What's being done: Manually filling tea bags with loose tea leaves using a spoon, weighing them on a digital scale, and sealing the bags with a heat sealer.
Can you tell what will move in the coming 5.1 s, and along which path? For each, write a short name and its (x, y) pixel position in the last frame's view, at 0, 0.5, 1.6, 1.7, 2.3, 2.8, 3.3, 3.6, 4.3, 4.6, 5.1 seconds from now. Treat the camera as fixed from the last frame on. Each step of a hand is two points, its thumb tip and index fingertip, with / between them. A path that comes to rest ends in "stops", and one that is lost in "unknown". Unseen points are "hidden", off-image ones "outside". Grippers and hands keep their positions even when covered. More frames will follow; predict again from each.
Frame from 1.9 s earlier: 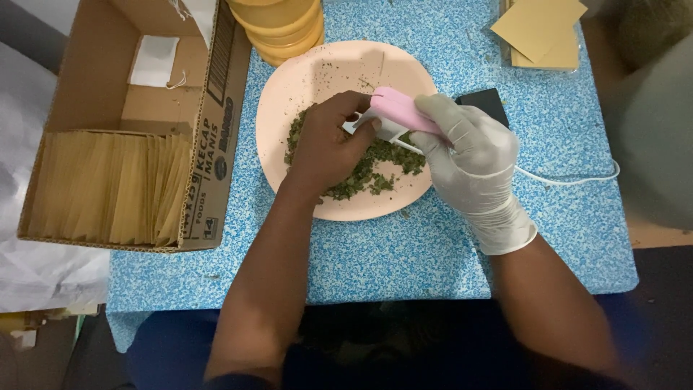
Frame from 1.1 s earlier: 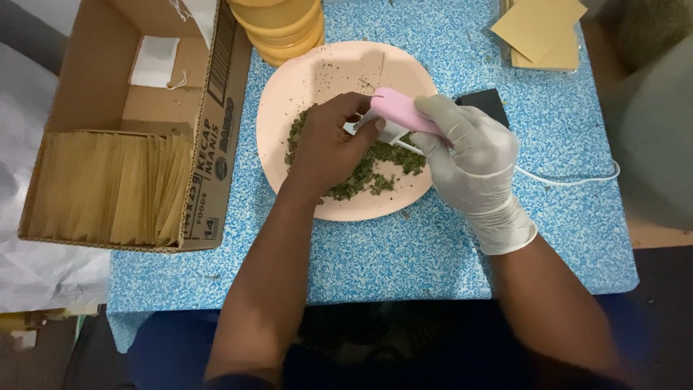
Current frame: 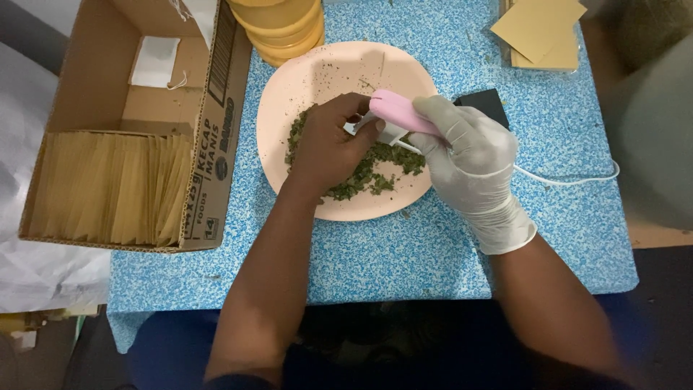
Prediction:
pink heat sealer: (417, 118) (417, 118) (564, 121) (560, 124) (564, 130) stops
white filled tea bag: (377, 127) (377, 128) (385, 107) (383, 106) (387, 107) (391, 152) (373, 211) (378, 208) stops
tan paper envelope: (538, 23) (538, 23) (538, 23) (538, 23) (538, 23) (538, 23) (538, 23) (538, 23) (509, 22) (531, 13) (416, 33)
left hand: (377, 113)/(384, 107) (380, 115)/(385, 110) (373, 108)/(374, 107) (374, 109)/(380, 95) (381, 104)/(381, 108) (342, 89)/(349, 80) (321, 129)/(323, 118) (319, 117)/(321, 106) (343, 67)/(344, 57) (338, 70)/(338, 59) (335, 72)/(310, 27)
right hand: (409, 127)/(423, 101) (411, 127)/(425, 100) (549, 128)/(564, 127) (534, 123)/(566, 108) (430, 122)/(446, 77) (413, 154)/(421, 107) (391, 202)/(391, 166) (419, 181)/(425, 149) (493, 47)/(514, 41) (510, 27)/(514, 47) (488, 12)/(468, 37)

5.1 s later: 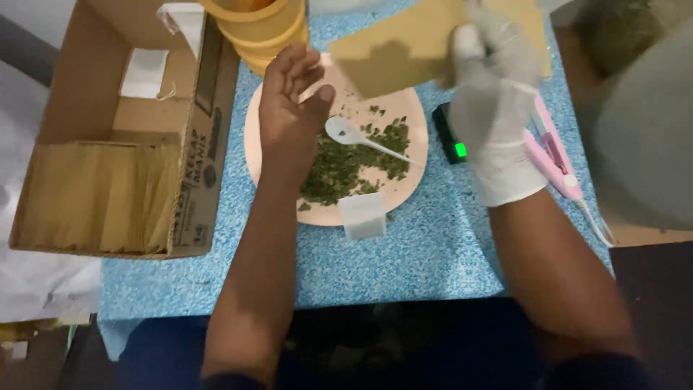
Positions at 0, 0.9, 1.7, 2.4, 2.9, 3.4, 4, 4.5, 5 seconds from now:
tan paper envelope: (401, 52) (346, 85) (347, 87) (346, 81) (351, 92) (340, 91) (342, 104) (355, 95) (358, 98)
left hand: (324, 89)/(301, 47) (321, 88)/(302, 69) (358, 122)/(348, 76) (365, 123)/(347, 77) (365, 112)/(348, 72) (325, 114)/(325, 97) (340, 105)/(338, 102) (326, 104)/(326, 91) (315, 102)/(320, 98)
right hand: (467, 34)/(450, 56) (394, 94)/(409, 57) (352, 136)/(357, 95) (371, 127)/(357, 92) (386, 114)/(371, 98) (382, 131)/(360, 119) (373, 106)/(359, 109) (387, 100)/(381, 94) (376, 118)/(375, 92)

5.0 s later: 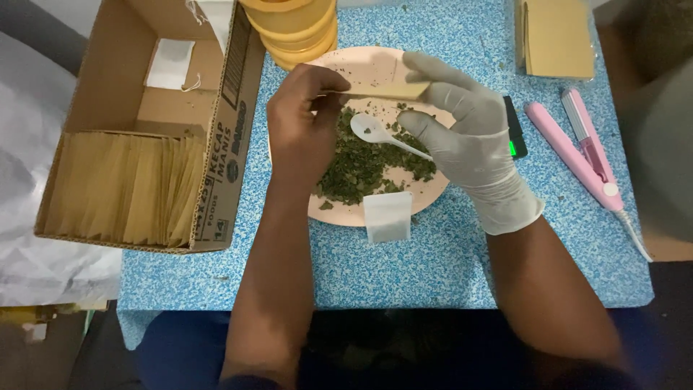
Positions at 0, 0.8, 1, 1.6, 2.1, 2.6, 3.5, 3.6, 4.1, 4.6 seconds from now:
tan paper envelope: (384, 92) (382, 123) (382, 144) (360, 124) (361, 130) (372, 132) (365, 105) (362, 105) (370, 127) (365, 144)
left hand: (338, 95)/(344, 90) (358, 157)/(381, 75) (385, 184)/(418, 104) (369, 144)/(379, 93) (359, 157)/(378, 97) (354, 166)/(382, 93) (290, 119)/(329, 67) (289, 125)/(323, 61) (345, 157)/(378, 68) (388, 180)/(385, 105)
right hand: (403, 113)/(402, 85) (413, 94)/(413, 118) (410, 109)/(387, 86) (385, 116)/(386, 135) (379, 136)/(382, 140) (395, 132)/(396, 148) (389, 122)/(385, 116) (393, 121)/(383, 121) (408, 128)/(399, 157) (402, 144)/(394, 165)

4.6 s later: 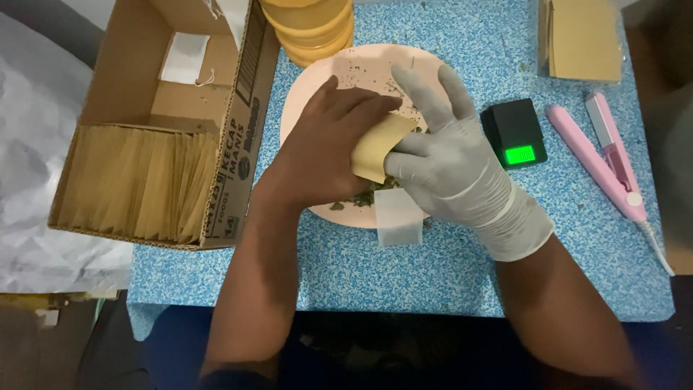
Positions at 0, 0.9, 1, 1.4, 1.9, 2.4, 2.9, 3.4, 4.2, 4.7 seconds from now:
white filled tea bag: (398, 218) (398, 218) (398, 218) (398, 218) (398, 218) (398, 218) (398, 218) (398, 219) (456, 109) (441, 103)
tan paper envelope: (376, 145) (357, 124) (356, 123) (358, 123) (357, 123) (356, 122) (356, 122) (359, 123) (379, 114) (386, 110)
left hand: (398, 182)/(397, 106) (359, 138)/(365, 87) (358, 140)/(364, 89) (361, 146)/(366, 92) (359, 144)/(366, 93) (356, 147)/(364, 93) (357, 152)/(364, 91) (359, 150)/(366, 92) (384, 133)/(376, 72) (388, 133)/(374, 64)
right hand: (414, 146)/(405, 168) (405, 192)/(392, 171) (405, 193)/(391, 172) (421, 191)/(406, 173) (428, 198)/(409, 171) (416, 200)/(409, 160) (443, 197)/(425, 164) (411, 206)/(385, 176) (477, 106)/(487, 79) (461, 99)/(470, 75)

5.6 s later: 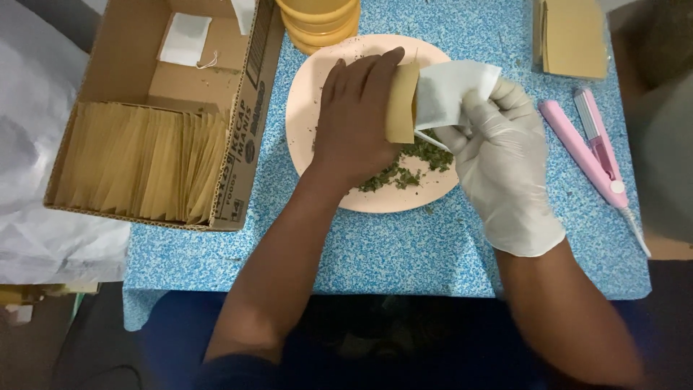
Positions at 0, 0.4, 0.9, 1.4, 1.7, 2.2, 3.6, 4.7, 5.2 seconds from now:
white filled tea bag: (454, 93) (451, 96) (453, 98) (452, 103) (456, 104) (455, 102) (436, 108) (430, 112) (426, 118)
tan paper envelope: (401, 103) (400, 105) (402, 108) (401, 112) (400, 111) (404, 113) (404, 111) (405, 118) (406, 120)
left hand: (391, 136)/(397, 55) (396, 132)/(399, 57) (390, 141)/(403, 63) (395, 145)/(407, 74) (394, 142)/(401, 72) (387, 141)/(404, 71) (386, 142)/(398, 67) (386, 151)/(404, 75) (389, 158)/(411, 77)
right hand: (468, 95)/(473, 79) (467, 99)/(474, 91) (467, 103)/(471, 89) (468, 106)/(469, 94) (462, 105)/(468, 90) (441, 114)/(473, 83) (436, 117)/(471, 81) (428, 110)/(456, 78) (453, 111)/(460, 81)

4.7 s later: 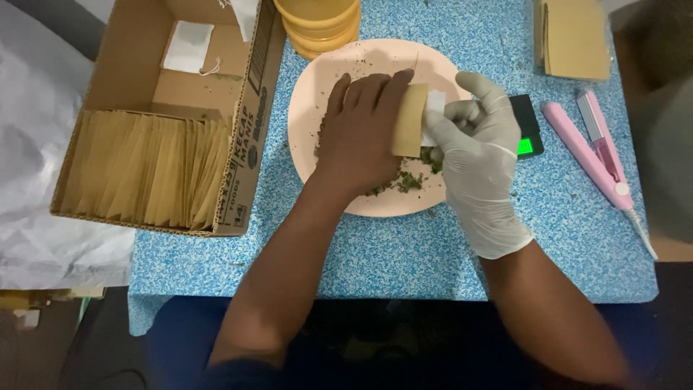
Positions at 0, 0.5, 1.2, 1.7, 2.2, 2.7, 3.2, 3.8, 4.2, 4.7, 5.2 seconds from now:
tan paper envelope: (408, 120) (408, 123) (409, 149) (407, 168) (418, 133) (427, 110) (425, 111) (409, 108) (376, 122) stops
left hand: (389, 154)/(407, 78) (392, 160)/(414, 80) (427, 186)/(449, 119) (414, 185)/(437, 167) (373, 134)/(417, 103) (366, 111)/(388, 86) (385, 120)/(411, 70) (313, 65)/(335, 31) (335, 71)/(353, 52) (320, 68)/(359, 56) (329, 67)/(361, 57)
right hand: (431, 112)/(459, 80) (456, 114)/(462, 83) (420, 152)/(428, 151) (422, 144)/(436, 173) (435, 134)/(461, 139) (441, 124)/(483, 34) (423, 122)/(501, 30) (434, 103)/(442, 102) (376, 149)/(389, 119) (384, 143)/(401, 140) (391, 138)/(409, 154)

